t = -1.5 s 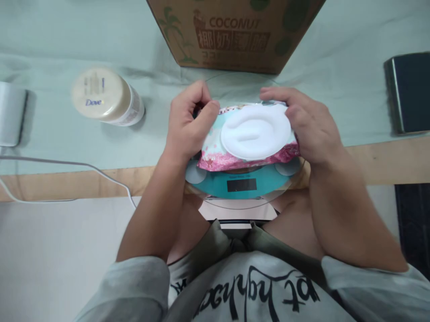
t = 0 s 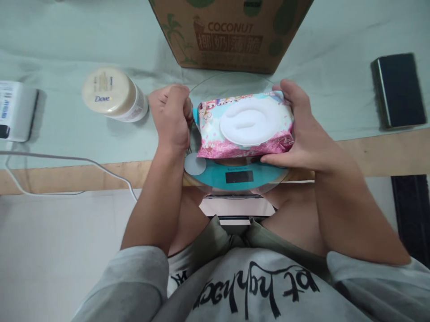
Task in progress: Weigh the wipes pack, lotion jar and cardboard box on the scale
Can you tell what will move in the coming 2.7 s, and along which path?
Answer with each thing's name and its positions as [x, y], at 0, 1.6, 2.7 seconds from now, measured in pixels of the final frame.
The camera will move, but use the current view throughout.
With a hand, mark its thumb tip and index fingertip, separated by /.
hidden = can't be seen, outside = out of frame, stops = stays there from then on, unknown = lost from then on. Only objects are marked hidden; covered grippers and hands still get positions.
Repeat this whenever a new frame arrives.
pink wet wipes pack with white lid: [245, 125] [368, 75] [372, 64]
coconut-print cardboard box: [230, 30] [230, 30] [231, 15]
left hand: [189, 79]/[163, 112] [173, 34]/[169, 105] [179, 63]/[146, 4]
right hand: [259, 166]/[272, 84] [335, 108]/[424, 56] [264, 54]/outside

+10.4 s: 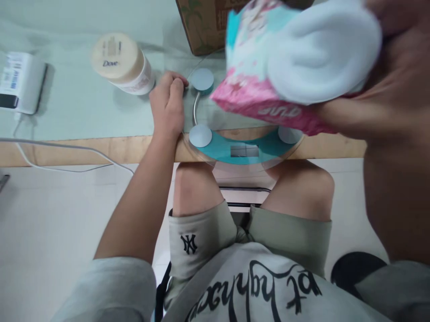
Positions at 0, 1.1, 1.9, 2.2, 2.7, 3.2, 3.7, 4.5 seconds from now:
pink wet wipes pack with white lid: [292, 67] [252, 105] [346, 67] [372, 68] stops
Dove lotion jar: [123, 64] [123, 64] [123, 64] [123, 64] [123, 64] [128, 62] [198, 35] [247, 91]
left hand: [175, 78]/[186, 87] [193, 90]/[187, 89] [189, 92]/[188, 87] [189, 91]/[187, 88] [159, 68]/[152, 67] [139, 72]/[113, 44] [210, 75]/outside [177, 95]/[167, 106]
right hand: [296, 74]/outside [316, 85]/[318, 92] [333, 88]/[376, 57] [348, 97]/[400, 59] [295, 108]/[305, 123] stops

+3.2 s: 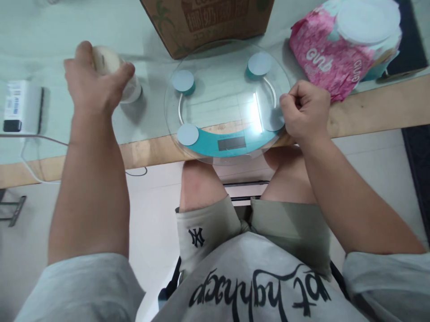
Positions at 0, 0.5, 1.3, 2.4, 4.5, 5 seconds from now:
pink wet wipes pack with white lid: [346, 46] [346, 46] [346, 46] [346, 46] [341, 41] [239, 60]
Dove lotion jar: [116, 76] [173, 42] [114, 76] stops
left hand: [127, 84]/[100, 61] [190, 78]/[159, 1] [164, 101]/[156, 112] [163, 103]/[160, 110] [185, 82]/[190, 88] [176, 81]/[182, 85]
right hand: [273, 96]/[289, 109] [274, 97]/[291, 108] [275, 97]/[290, 109] [276, 98]/[286, 106] [330, 57]/[366, 12] [244, 87]/[237, 33]

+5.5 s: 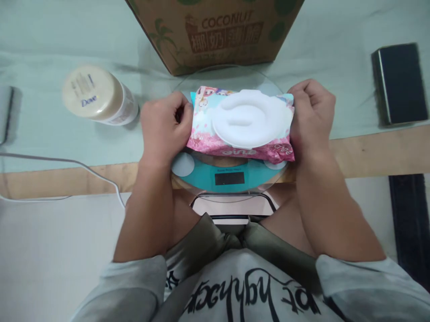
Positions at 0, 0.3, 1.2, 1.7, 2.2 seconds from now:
left hand: [185, 108]/[182, 118] [190, 107]/[189, 95] unknown
right hand: [294, 89]/[289, 103] [294, 88]/[285, 100] [273, 110]/[271, 81] [253, 156]/[250, 80] [262, 163]/[266, 76]

